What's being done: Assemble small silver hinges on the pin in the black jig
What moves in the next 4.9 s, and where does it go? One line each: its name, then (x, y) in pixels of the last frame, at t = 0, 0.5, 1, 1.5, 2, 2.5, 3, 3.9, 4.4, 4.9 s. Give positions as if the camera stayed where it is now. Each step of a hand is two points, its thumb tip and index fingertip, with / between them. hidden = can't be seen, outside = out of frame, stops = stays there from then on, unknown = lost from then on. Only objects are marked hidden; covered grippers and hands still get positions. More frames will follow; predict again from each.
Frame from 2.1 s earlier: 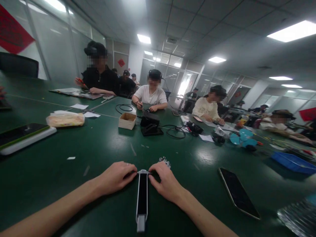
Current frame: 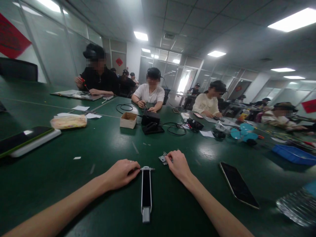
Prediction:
bunch of flat silver hinge plates: (163, 159) (179, 155) (180, 157) stops
right hand: (166, 156)/(167, 159) (182, 152)/(181, 155) (181, 153)/(180, 153) (171, 160)/(170, 161) (168, 161)/(167, 163) (158, 170)/(154, 169) (157, 169)/(154, 167) (155, 172)/(153, 169) stops

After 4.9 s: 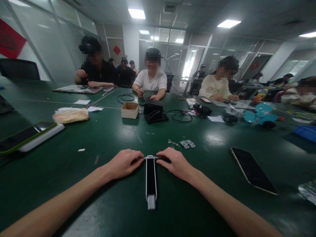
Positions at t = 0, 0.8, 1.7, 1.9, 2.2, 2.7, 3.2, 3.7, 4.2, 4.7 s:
right hand: (158, 162)/(155, 157) (180, 145)/(179, 146) (179, 147)/(180, 149) (178, 147)/(179, 148) (178, 148)/(178, 148) (177, 148)/(178, 150) (177, 148)/(176, 148) (178, 148)/(180, 150) (178, 147)/(180, 149) (160, 157)/(158, 159)

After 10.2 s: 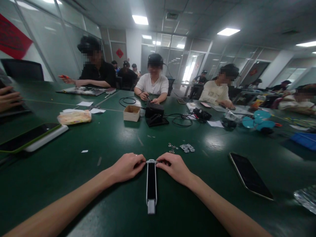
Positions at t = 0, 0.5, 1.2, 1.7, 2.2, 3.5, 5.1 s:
small silver ring fastener: hidden hidden hidden (171, 153) (170, 157) (162, 160) hidden
left hand: (144, 164)/(145, 165) (144, 163)/(145, 164) (143, 164)/(145, 160) (142, 163)/(144, 160) (142, 163)/(144, 160) (140, 160)/(142, 159) (145, 164)/(148, 162)
right hand: (157, 166)/(155, 163) (166, 157)/(164, 152) (173, 151)/(172, 152) (174, 153)/(171, 153) (171, 161)/(172, 163) (162, 160)/(163, 163) unknown

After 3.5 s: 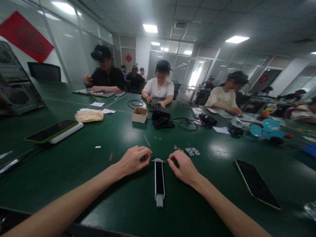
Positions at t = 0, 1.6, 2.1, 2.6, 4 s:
small silver ring fastener: (168, 159) hidden hidden hidden (161, 162)
left hand: (148, 158)/(150, 157) (153, 162)/(155, 160) (153, 162)/(155, 160) (153, 163)/(155, 160) (158, 166)/(157, 162)

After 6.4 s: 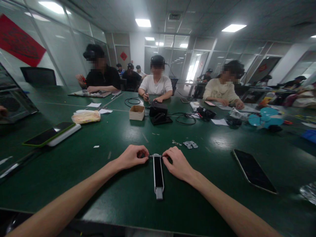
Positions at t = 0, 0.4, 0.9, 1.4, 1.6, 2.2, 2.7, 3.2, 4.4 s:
black and white jig with pin: (158, 174) (158, 173) (157, 174) (157, 174) (157, 175) (162, 177) (164, 179) (164, 180) (156, 173)
left hand: (147, 158)/(148, 157) (147, 158)/(148, 157) (147, 158)/(149, 156) (148, 159)/(148, 157) (149, 158)/(148, 157) (149, 164)/(150, 163) (149, 164)/(148, 162) (150, 165)/(147, 160) (151, 157)/(151, 155)

